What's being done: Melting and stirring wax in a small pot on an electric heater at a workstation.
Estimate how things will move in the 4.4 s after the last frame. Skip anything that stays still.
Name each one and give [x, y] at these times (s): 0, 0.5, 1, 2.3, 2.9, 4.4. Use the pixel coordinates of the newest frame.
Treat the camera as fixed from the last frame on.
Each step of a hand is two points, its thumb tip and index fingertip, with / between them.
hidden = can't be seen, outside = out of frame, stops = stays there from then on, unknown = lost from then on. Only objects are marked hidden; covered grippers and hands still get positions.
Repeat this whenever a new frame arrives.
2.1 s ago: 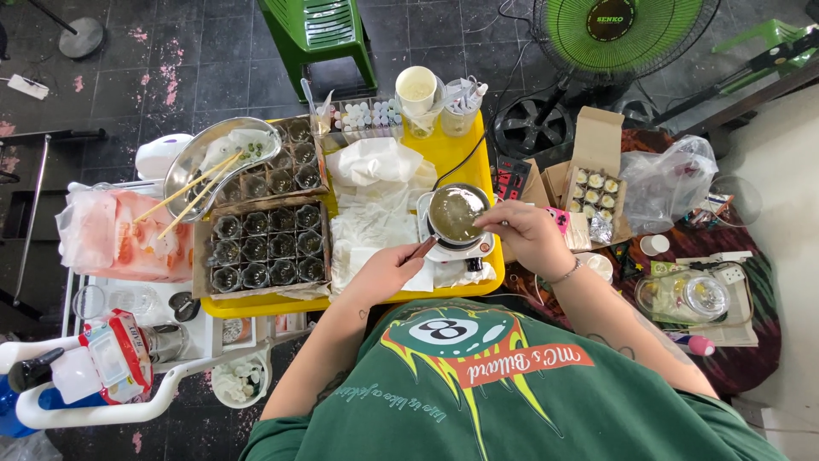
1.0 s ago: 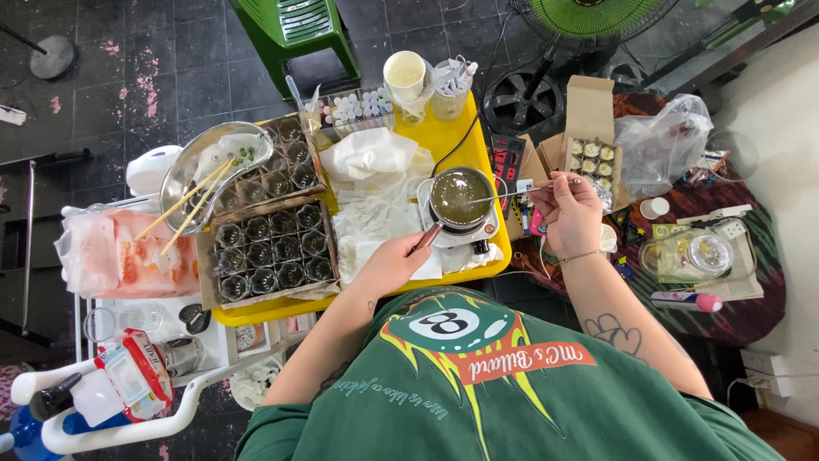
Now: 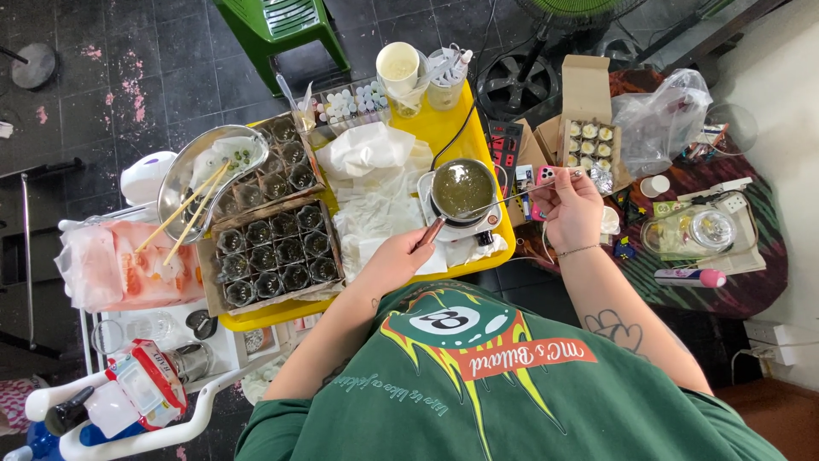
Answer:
long thin metal stirring spoon: [518, 195] [524, 182] [529, 190] [523, 180] [539, 171] [498, 175]
right hand: [564, 172]/[558, 174] [579, 161]/[570, 164] [574, 169]/[568, 169] [569, 159]/[561, 162] [599, 156]/[597, 156] [502, 176]/[501, 173]

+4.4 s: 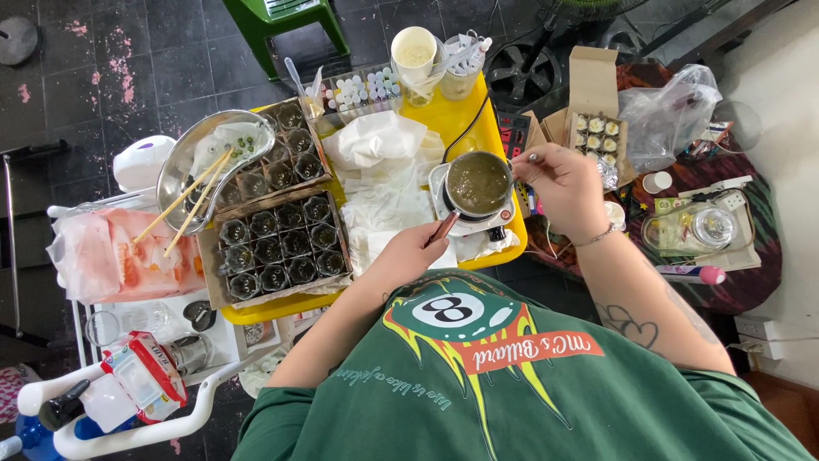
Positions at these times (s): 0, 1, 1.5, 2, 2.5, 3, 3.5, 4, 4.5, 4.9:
long thin metal stirring spoon: [514, 168] [513, 178] [455, 152] [478, 149] [448, 125] [531, 137] [522, 147] [529, 212] [481, 204] [502, 202]
right hand: [519, 168]/[518, 165] [517, 180]/[516, 175] [470, 143]/[457, 135] [482, 143]/[479, 142] [440, 91]/[438, 90] [553, 94]/[554, 100] [543, 130]/[549, 134] [548, 210]/[544, 210] [483, 207]/[488, 202] [525, 205]/[530, 206]

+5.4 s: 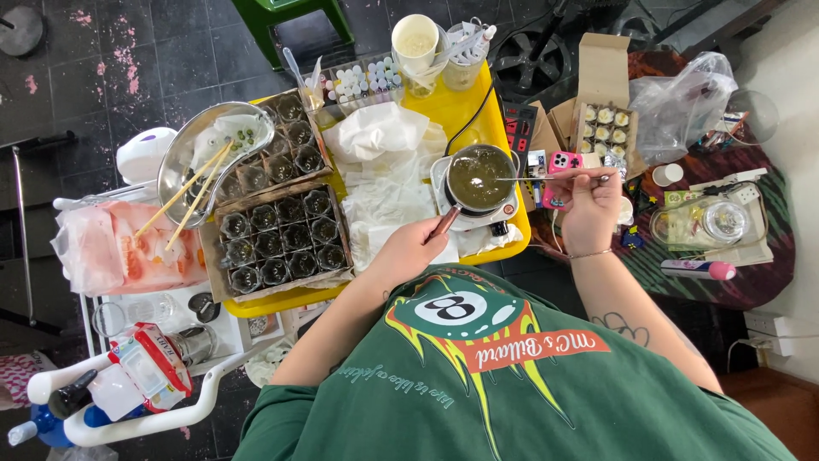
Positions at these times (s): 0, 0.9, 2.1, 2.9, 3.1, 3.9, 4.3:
long thin metal stirring spoon: [540, 178] [507, 148] [507, 129] [512, 130] [525, 127] [544, 156] [545, 157]
left hand: [447, 237]/[449, 231] [452, 183]/[450, 168] [489, 168]/[482, 164] [486, 176]/[481, 172] [476, 181]/[472, 180] [419, 174]/[440, 171] [414, 183]/[437, 184]
right hand: [582, 171]/[585, 172] [524, 131]/[528, 129] [510, 104]/[526, 110] [522, 95]/[537, 101] [540, 84]/[557, 87] [570, 135]/[583, 140] [576, 131]/[585, 137]

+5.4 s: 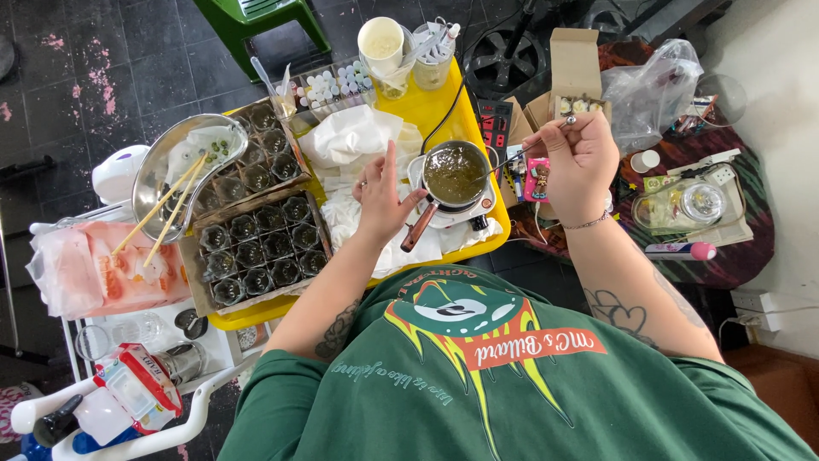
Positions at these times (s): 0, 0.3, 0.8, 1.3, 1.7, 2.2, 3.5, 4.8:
long thin metal stirring spoon: [522, 152] [528, 152] [545, 169] [544, 166] [547, 171] [541, 164] [447, 206] [475, 190]
left hand: [427, 196]/[387, 147] [428, 204]/[380, 141] [409, 219]/[384, 146] [425, 189]/[392, 148] [412, 196]/[394, 165] [410, 195]/[394, 166] [373, 204]/[403, 198] [372, 206]/[406, 199]
right hand: [549, 125]/[559, 130] [570, 125]/[580, 129] [602, 147]/[605, 152] [601, 137]/[600, 141] [595, 136]/[595, 141] [595, 132]/[594, 138] [440, 244]/[437, 237] [487, 213]/[483, 210]

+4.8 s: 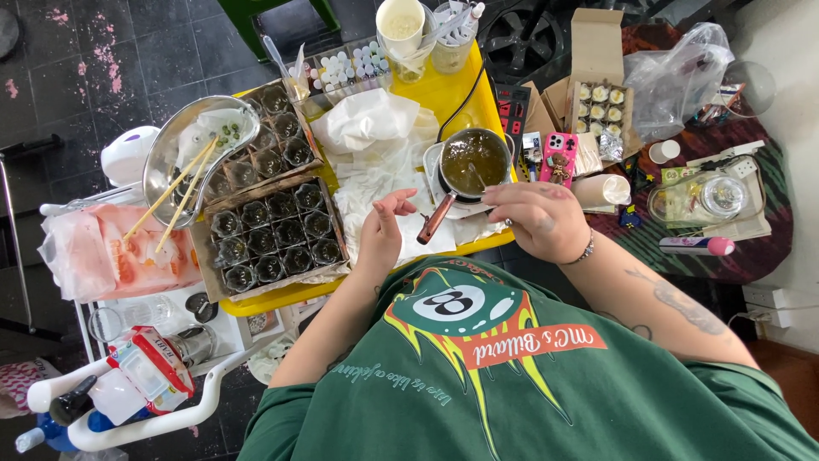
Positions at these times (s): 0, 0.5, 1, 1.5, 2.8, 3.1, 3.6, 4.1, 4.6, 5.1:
long thin metal stirring spoon: [488, 191] [523, 170] [469, 146] [425, 113] [523, 163] [526, 164] [525, 167] [531, 169] [530, 153] [524, 158]
folded white tissue sheet: [411, 237] [411, 237] [411, 237] [411, 237] [411, 237] [399, 233] [415, 236] [429, 238] [416, 234] [422, 235]
left hand: [379, 203]/[414, 195] [379, 205]/[413, 195] [389, 202]/[420, 201] [409, 207]/[427, 211] [396, 225]/[379, 195] [398, 223]/[390, 204] [413, 252]/[408, 242] [428, 255]/[444, 239] [431, 241]/[423, 222] [436, 245]/[436, 230]
right hand: [499, 215]/[496, 213] [546, 173]/[548, 173] [488, 127]/[489, 121] [418, 89]/[418, 84] [559, 141]/[572, 139] [563, 143]/[577, 141] [557, 148]/[570, 145] [566, 147]/[578, 145] [567, 137]/[579, 135] [549, 154]/[557, 149]

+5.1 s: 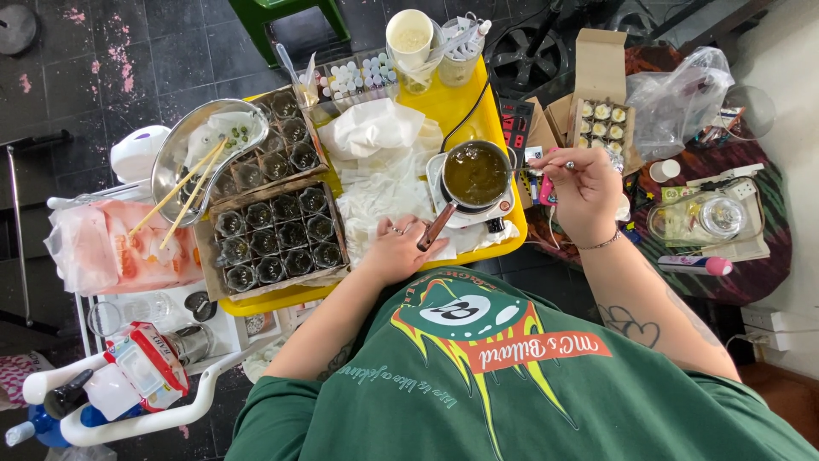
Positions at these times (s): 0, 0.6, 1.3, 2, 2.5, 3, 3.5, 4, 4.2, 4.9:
long thin metal stirring spoon: [526, 169] [520, 185] [487, 146] [490, 178] [509, 195] [515, 198] [519, 181] [507, 203] [502, 180] [528, 183]
left hand: [437, 251]/[437, 237] [415, 203]/[421, 198] [455, 231]/[442, 242] [455, 234]/[445, 241] [459, 233]/[451, 240] [458, 243]/[446, 246] [467, 246]/[458, 244] [463, 246]/[454, 246] [464, 245]/[460, 241] [483, 243]/[482, 231]
right hand: [551, 166]/[559, 161] [541, 186]/[546, 182] [497, 140]/[500, 135] [495, 179]/[490, 173] [522, 197]/[520, 190] [528, 202]/[524, 195] [533, 196]/[527, 187] [517, 206]/[512, 201] [508, 180]/[501, 175] [536, 186]/[528, 183]

